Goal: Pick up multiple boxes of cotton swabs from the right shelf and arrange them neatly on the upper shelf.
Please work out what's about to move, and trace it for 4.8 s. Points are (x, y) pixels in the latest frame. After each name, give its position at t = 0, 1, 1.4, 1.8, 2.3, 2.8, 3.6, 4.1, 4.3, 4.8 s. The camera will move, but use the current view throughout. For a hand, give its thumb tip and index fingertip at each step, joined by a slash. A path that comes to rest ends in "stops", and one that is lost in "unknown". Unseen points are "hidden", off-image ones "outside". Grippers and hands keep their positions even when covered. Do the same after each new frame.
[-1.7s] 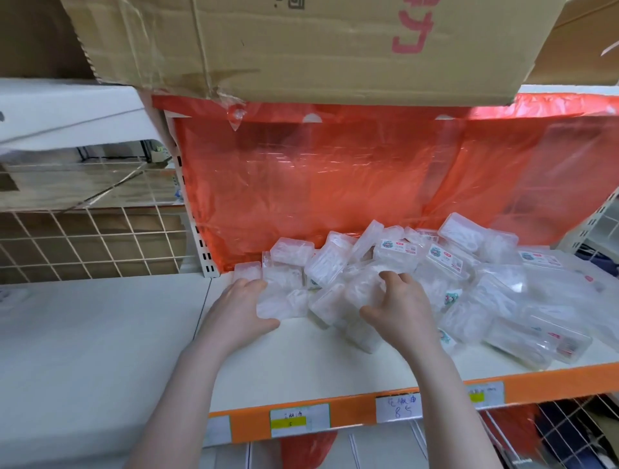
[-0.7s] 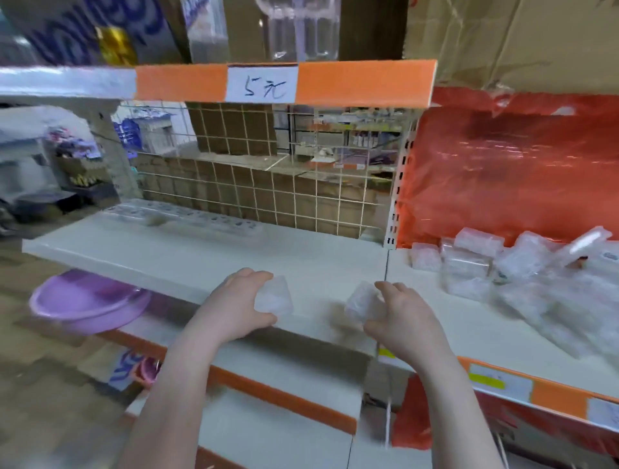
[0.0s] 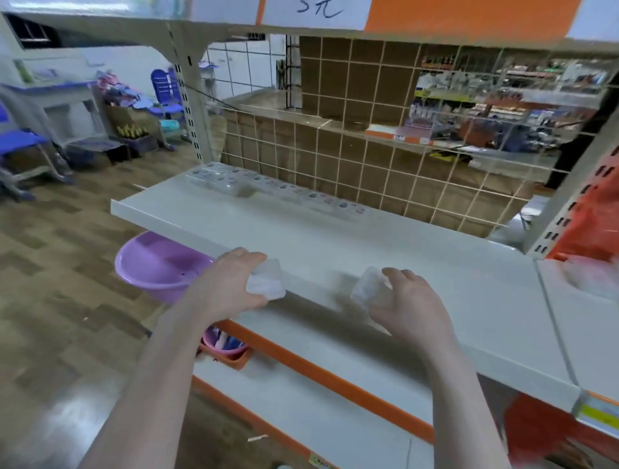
clear plastic cotton swab box: (264, 279) (193, 200) (192, 195) (189, 196) (189, 195) (192, 197) (191, 201) (191, 200) (193, 200) (226, 208)
clear plastic cotton swab box: (372, 291) (258, 213) (251, 208) (252, 206) (240, 191) (258, 216) (253, 194) stops
left hand: (270, 292)/(268, 247) (192, 209)/(203, 185) (190, 203)/(204, 182) (187, 204)/(201, 184) (187, 203)/(199, 182) (192, 205)/(203, 184) (190, 209)/(205, 188) (190, 208)/(206, 188) (193, 207)/(209, 187) (226, 216)/(246, 195)
right hand: (369, 300)/(381, 271) (253, 217)/(268, 207) (244, 215)/(256, 208) (243, 212)/(256, 198) (232, 186)/(253, 175) (255, 228)/(276, 206) (256, 199)/(260, 187) (254, 195)/(259, 184) (260, 199)/(267, 190) (308, 229)/(316, 224)

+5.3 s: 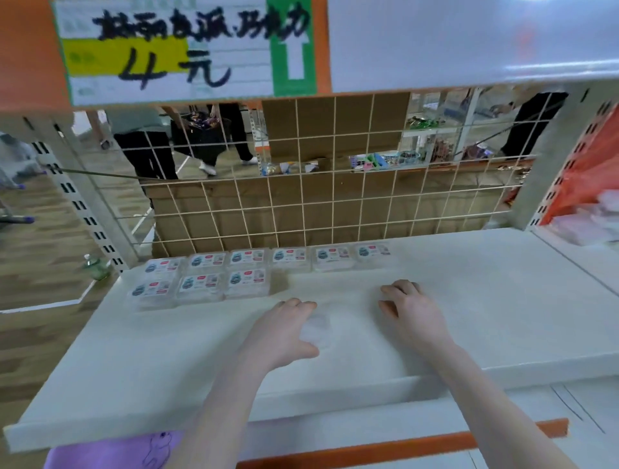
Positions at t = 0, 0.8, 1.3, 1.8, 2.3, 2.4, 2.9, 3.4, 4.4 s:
clear plastic cotton swab box: (311, 330) (309, 315) (306, 304) (297, 280) (294, 278) (293, 278) (290, 281) (290, 281) hidden
left hand: (317, 344)/(317, 297) (317, 301)/(316, 278) (319, 309)/(315, 276) (309, 286)/(308, 264) (303, 285)/(304, 262) (301, 286)/(302, 263) (311, 289)/(309, 268) (394, 324)/(392, 287) outside
right hand: (383, 301)/(383, 293) (384, 300)/(382, 289) (385, 300)/(380, 289) (389, 306)/(385, 297) (387, 304)/(382, 296) (388, 303)/(383, 294) (416, 306)/(420, 291) (535, 388)/(559, 374) outside

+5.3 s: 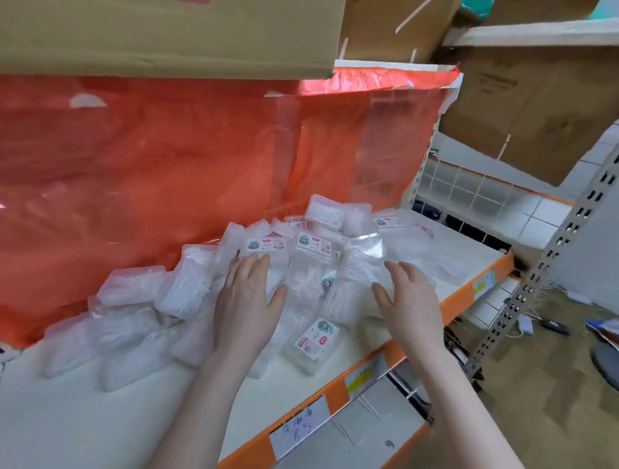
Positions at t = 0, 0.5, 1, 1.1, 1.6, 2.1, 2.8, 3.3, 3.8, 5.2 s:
clear plastic cotton swab box: (315, 249) (315, 249) (315, 249) (315, 249) (310, 240) (324, 233) (352, 233) (369, 238) (362, 262) outside
clear plastic cotton swab box: (265, 250) (265, 250) (265, 250) (265, 250) (265, 250) (271, 250) (271, 251) (283, 252) (271, 285) hidden
left hand: (281, 283)/(264, 252) (290, 277)/(265, 252) (287, 275)/(263, 251) (284, 276)/(260, 252) (256, 280)/(230, 256) (280, 255)/(266, 226) (288, 254)/(276, 237) (308, 255)/(289, 226) (304, 289)/(278, 250) unknown
right hand: (378, 284)/(389, 264) (355, 262)/(357, 246) (341, 255)/(341, 236) (329, 254)/(330, 233) (306, 254)/(319, 247) (325, 249)/(326, 221) (354, 248)/(357, 231) (371, 251)/(373, 233) (368, 274)/(364, 246) outside

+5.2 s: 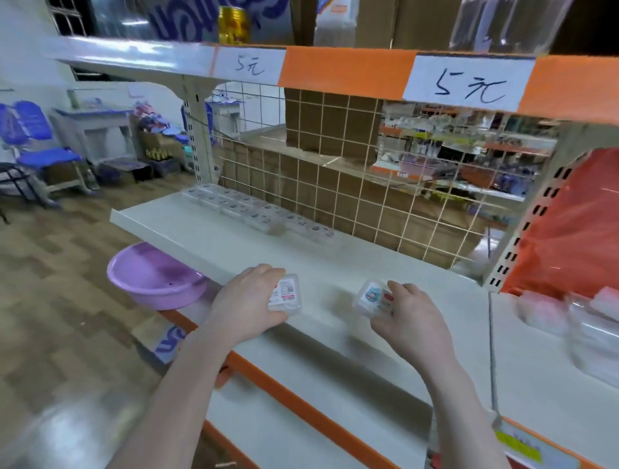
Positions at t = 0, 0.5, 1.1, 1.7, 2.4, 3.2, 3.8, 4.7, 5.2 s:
clear plastic cotton swab box: (375, 299) (301, 238) (288, 229) stops
clear plastic cotton swab box: (282, 294) (234, 232) (228, 213) (226, 214) (227, 219) (300, 238) (313, 240) (312, 237) (308, 235)
left hand: (293, 306)/(290, 270) (239, 240)/(239, 210) (231, 220)/(240, 195) (227, 220)/(239, 197) (228, 223)/(241, 200) (300, 244)/(316, 224) (318, 249)/(329, 232) (313, 249)/(325, 233) (306, 273)/(319, 253)
right hand: (377, 315)/(386, 286) (300, 241)/(310, 221) (282, 232)/(295, 216) (285, 236)/(291, 221) (285, 234)/(293, 224) (344, 273)/(355, 270) (346, 273)/(353, 269) (348, 278)/(356, 276) (361, 334)/(385, 329)

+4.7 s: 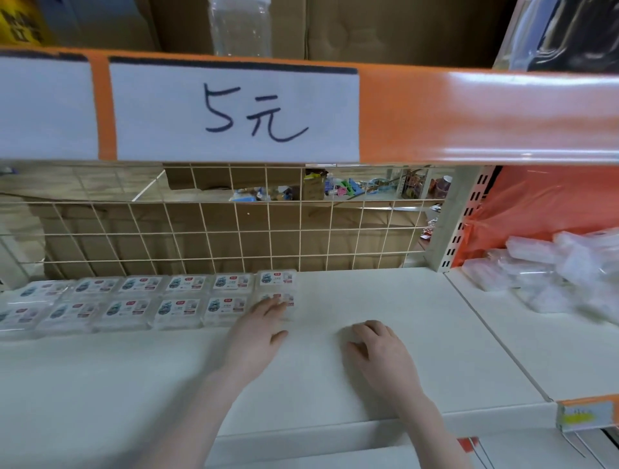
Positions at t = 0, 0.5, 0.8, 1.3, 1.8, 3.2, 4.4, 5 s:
left hand: (288, 322)/(287, 293) (308, 366)/(306, 328) (372, 377)/(369, 334) (592, 410)/(563, 358) outside outside outside outside
right hand: (351, 338)/(351, 328) (425, 410)/(437, 385) (508, 452)/(526, 428) outside outside outside outside outside

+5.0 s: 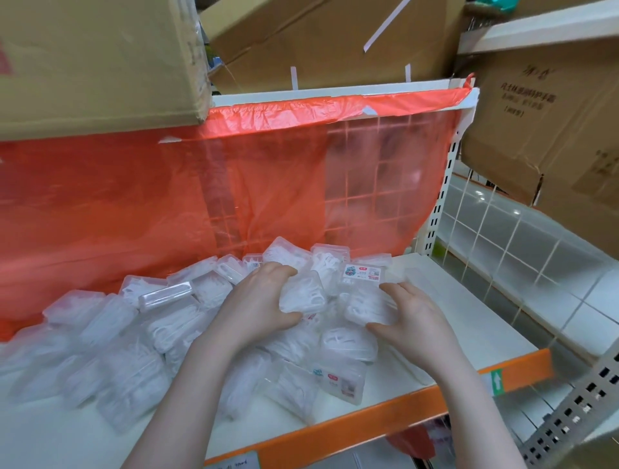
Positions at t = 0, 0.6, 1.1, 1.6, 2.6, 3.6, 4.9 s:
clear plastic cotton swab box: (302, 294) (263, 341) outside outside outside outside outside
clear plastic cotton swab box: (370, 306) (337, 327) (113, 429) outside outside outside outside
left hand: (303, 307)/(299, 262) (267, 358)/(257, 305) outside outside outside outside outside
right hand: (367, 319)/(378, 278) (337, 341)/(342, 292) (106, 458)/(129, 376) outside outside outside outside

